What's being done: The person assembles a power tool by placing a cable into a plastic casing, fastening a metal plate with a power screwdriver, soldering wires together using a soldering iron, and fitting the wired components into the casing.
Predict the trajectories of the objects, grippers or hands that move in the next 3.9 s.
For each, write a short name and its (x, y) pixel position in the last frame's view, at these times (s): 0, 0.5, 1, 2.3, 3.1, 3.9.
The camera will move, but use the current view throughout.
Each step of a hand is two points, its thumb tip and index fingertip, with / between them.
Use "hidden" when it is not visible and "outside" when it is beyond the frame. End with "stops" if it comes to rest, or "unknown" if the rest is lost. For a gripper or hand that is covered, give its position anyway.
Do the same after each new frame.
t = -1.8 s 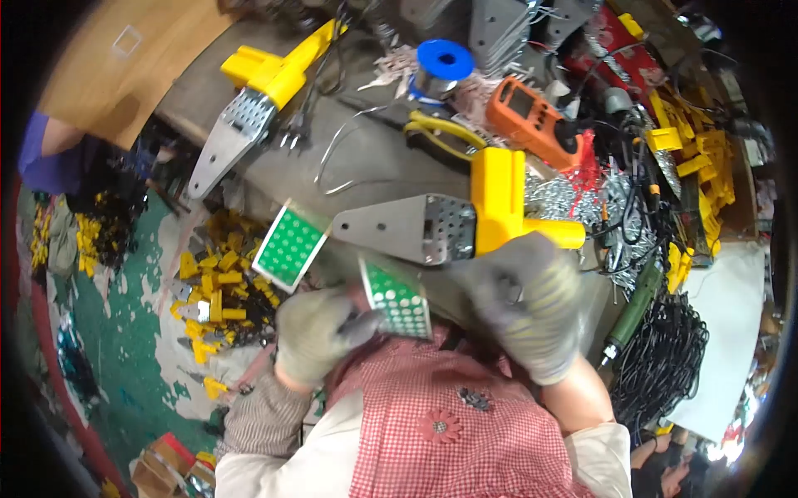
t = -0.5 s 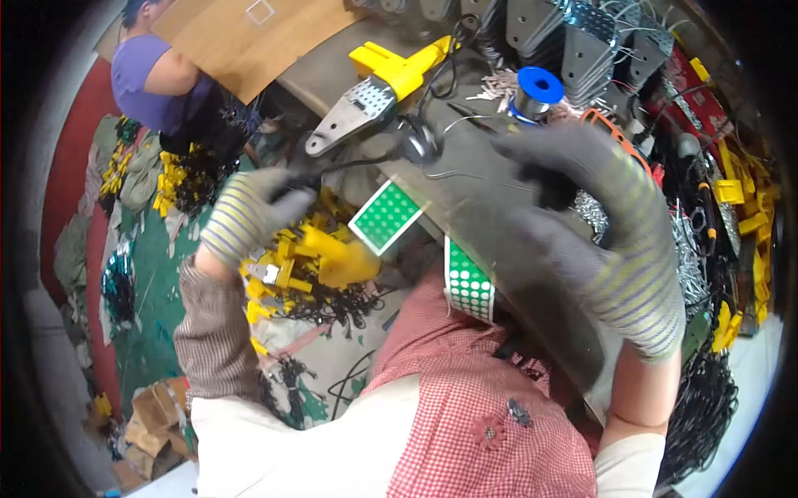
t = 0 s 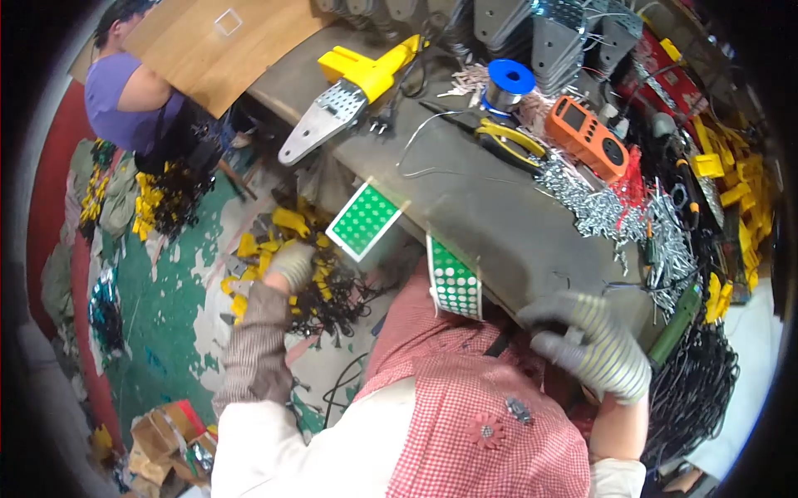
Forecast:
partly used green sticker sheet: (454, 278) (443, 308) (465, 356) (456, 281) stops
perforated gray metal plate with white leads: hidden hidden hidden hidden (590, 243) (549, 277)
left hand: (313, 267)/(312, 256) (457, 368)/(466, 345) (431, 338)/(434, 326) (458, 199)/(454, 186) (569, 260)/(597, 204) (593, 319)/(607, 306)
right hand: (540, 342)/(531, 316) (482, 359)/(485, 331) (507, 340)/(526, 318) (521, 331)/(540, 318) (655, 192)/(654, 189) (616, 343)/(650, 305)

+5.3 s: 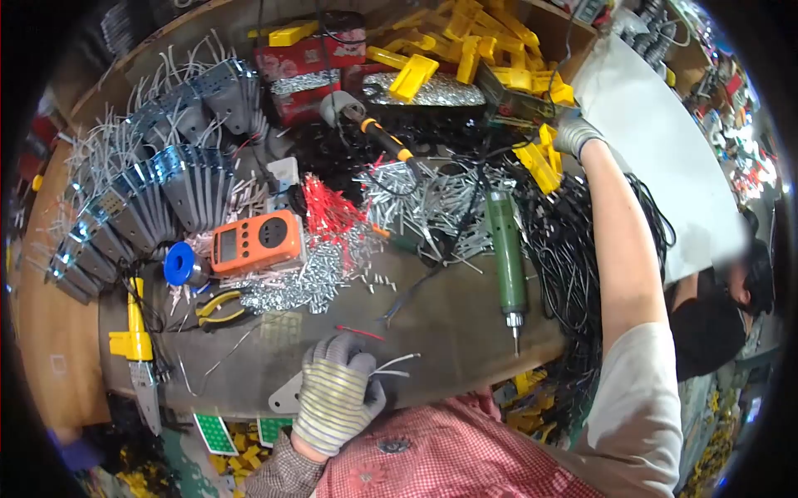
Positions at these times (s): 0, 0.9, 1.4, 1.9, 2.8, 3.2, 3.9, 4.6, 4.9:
perforated gray metal plate with white leads: (305, 390) (324, 395) stops
yellow plastic casing half: hidden (417, 96) (318, 296) (316, 304) (348, 323) (362, 331) (347, 317) (329, 306) (349, 340)
long silver screw: hidden hidden hidden hidden hidden hidden (387, 335) (327, 312) hidden
left hand: (371, 387)/(368, 366) (359, 376)/(326, 319) (294, 343)/(282, 310) (292, 346)/(285, 317) (331, 370)/(312, 334) (347, 375)/(335, 342) (326, 367)/(296, 315) (332, 361)/(288, 311) (299, 375)/(252, 294)
right hand: (551, 132)/(557, 123) (405, 137)/(414, 89) (425, 237)/(441, 233) (465, 300)/(463, 290) (392, 282)/(389, 274) (392, 321)/(396, 302) (417, 332)/(404, 324) (341, 322)/(317, 288) (387, 340)/(349, 331)

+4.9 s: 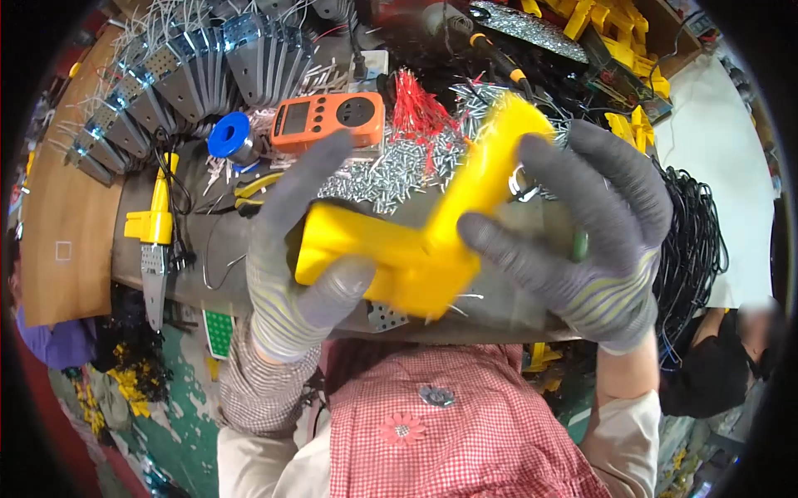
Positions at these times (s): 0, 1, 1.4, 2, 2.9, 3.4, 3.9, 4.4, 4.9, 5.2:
perforated gray metal plate with white leads: (380, 316) (382, 304) (393, 294) (393, 301) (391, 303) (360, 305) stops
yellow plastic casing half: (436, 243) (434, 276) (438, 279) (439, 278) (435, 275) (430, 281) stops
green power screwdriver: (580, 243) (580, 243) (603, 189) (617, 189) (573, 241) (574, 242) (565, 245) stops
left hand: (376, 269)/(336, 153) (409, 331)/(414, 229) (419, 322)/(433, 214) (417, 317)/(440, 217) (424, 311)/(437, 220) (345, 268)/(359, 230) (338, 226)/(337, 222) (386, 294)/(376, 283) (381, 299)/(383, 278) (382, 301)/(387, 278)
right hand: (496, 249)/(477, 218) (467, 300)/(464, 272) (564, 232)/(596, 192) (630, 219)/(604, 178) (610, 233)/(598, 209) (613, 236)/(602, 211) (609, 234)/(598, 207) (612, 236)/(599, 215) stops

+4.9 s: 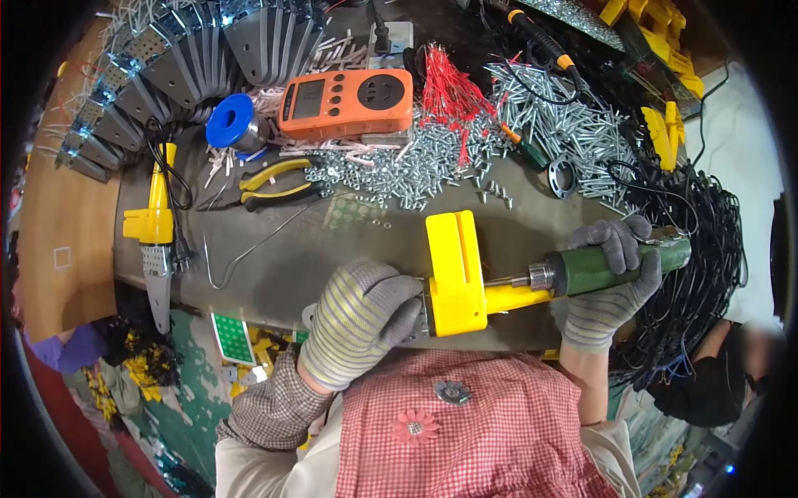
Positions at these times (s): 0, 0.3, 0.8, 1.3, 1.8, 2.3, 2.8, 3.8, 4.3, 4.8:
perforated gray metal plate with white leads: (380, 311) (379, 312) (378, 311) (388, 309) (386, 299) (387, 297) (386, 296) (385, 295) (381, 296) (379, 287)
green power screwdriver: (611, 265) (612, 263) (613, 263) (628, 313) (615, 308) (609, 310) (609, 312) (606, 309) (605, 310) (718, 315)
left hand: (410, 308)/(414, 288) (411, 311)/(418, 288) (411, 305)/(417, 285) (375, 227)/(374, 213) (409, 335)/(408, 334) (413, 338)/(408, 330) (406, 342)/(407, 326) (409, 338)/(409, 324) (403, 344)/(412, 331) (404, 337)/(405, 324)
right hand: (659, 257)/(648, 231) (659, 255)/(650, 230) (670, 252)/(651, 218) (679, 313)/(668, 284) (668, 302)/(653, 278) (660, 304)/(649, 282) (660, 305)/(648, 285) (656, 304)/(643, 288) (652, 304)/(641, 289) (760, 331)/(742, 274)

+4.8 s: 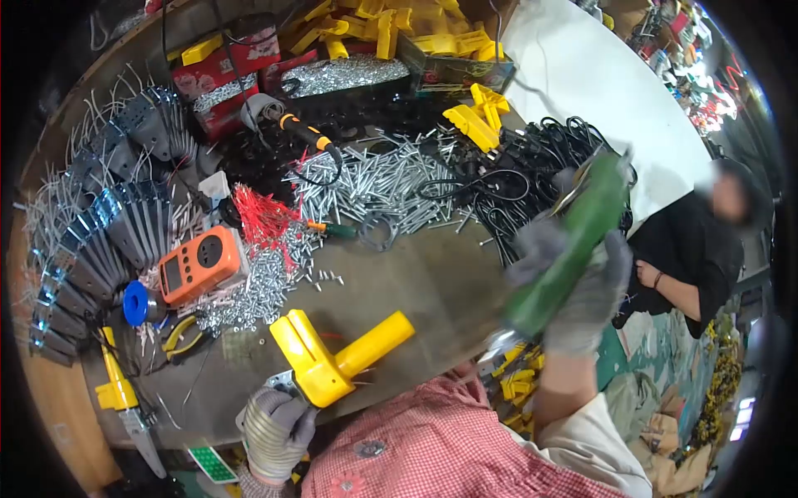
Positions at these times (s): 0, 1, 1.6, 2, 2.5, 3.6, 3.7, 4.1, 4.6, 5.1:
perforated gray metal plate with white leads: (282, 386) (280, 405) stops
yellow plastic casing half: (325, 365) (328, 396) stops
green power screwdriver: (571, 247) hidden (593, 223) stops
black power cable: hidden (506, 182) (499, 195) (506, 143) (470, 77) (410, 256) (410, 251) (390, 254) (389, 247) (394, 243)
white insulating sleeve: hidden hidden hidden hidden hidden hidden hidden (287, 363) (292, 372) (353, 360)
left hand: (313, 414)/(303, 405) (200, 356)/(171, 326) (200, 207)/(205, 235) (168, 285)/(158, 271) (219, 345)/(228, 318) (251, 354)/(251, 341) (249, 349)/(248, 334) (297, 368)/(283, 355) (307, 379)/(293, 372) (320, 380)/(315, 368)
right hand: (631, 222)/(568, 193) (542, 180)/(518, 153) (508, 199)/(495, 172) (515, 159)/(500, 128) (484, 56)/(467, 31) (355, 340)/(351, 332) (335, 342)/(333, 333) (335, 352)/(336, 342) (341, 365)/(337, 353) (368, 360)/(363, 342)

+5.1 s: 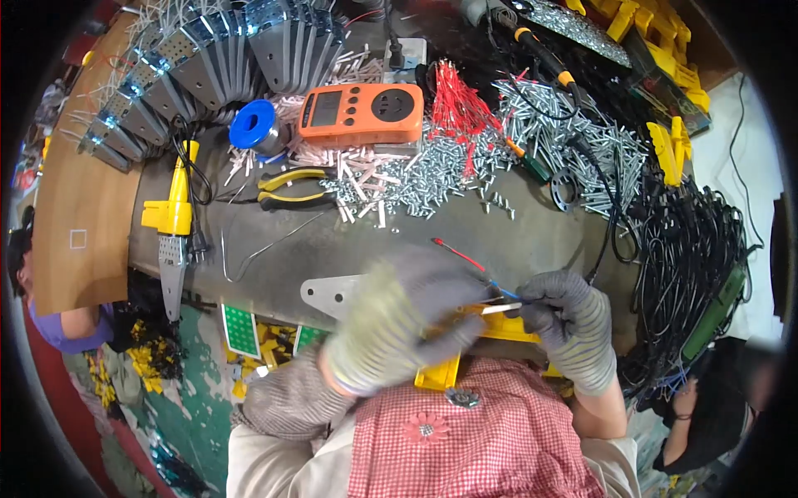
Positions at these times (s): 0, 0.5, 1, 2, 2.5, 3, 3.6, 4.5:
white insulating sleeve: (501, 308) (493, 317) (506, 360) (507, 364) (508, 358) (496, 352) hidden hidden
white insulating sleeve: hidden hidden hidden (480, 304) (474, 307) (467, 310) (502, 335) hidden
left hand: (466, 314)/(477, 300) (380, 223)/(380, 212) (443, 293)/(445, 283) (462, 312)/(475, 302) (457, 317)/(472, 301) (486, 323)/(488, 309) (458, 331)/(493, 254) (439, 247)/(453, 235)
right hand: (517, 316)/(524, 296) (511, 323)/(512, 307) (511, 320)/(514, 306) (510, 331)/(514, 317) (509, 331)/(513, 317) (514, 324)/(516, 310) (498, 343)/(497, 326) (566, 291)/(569, 278)

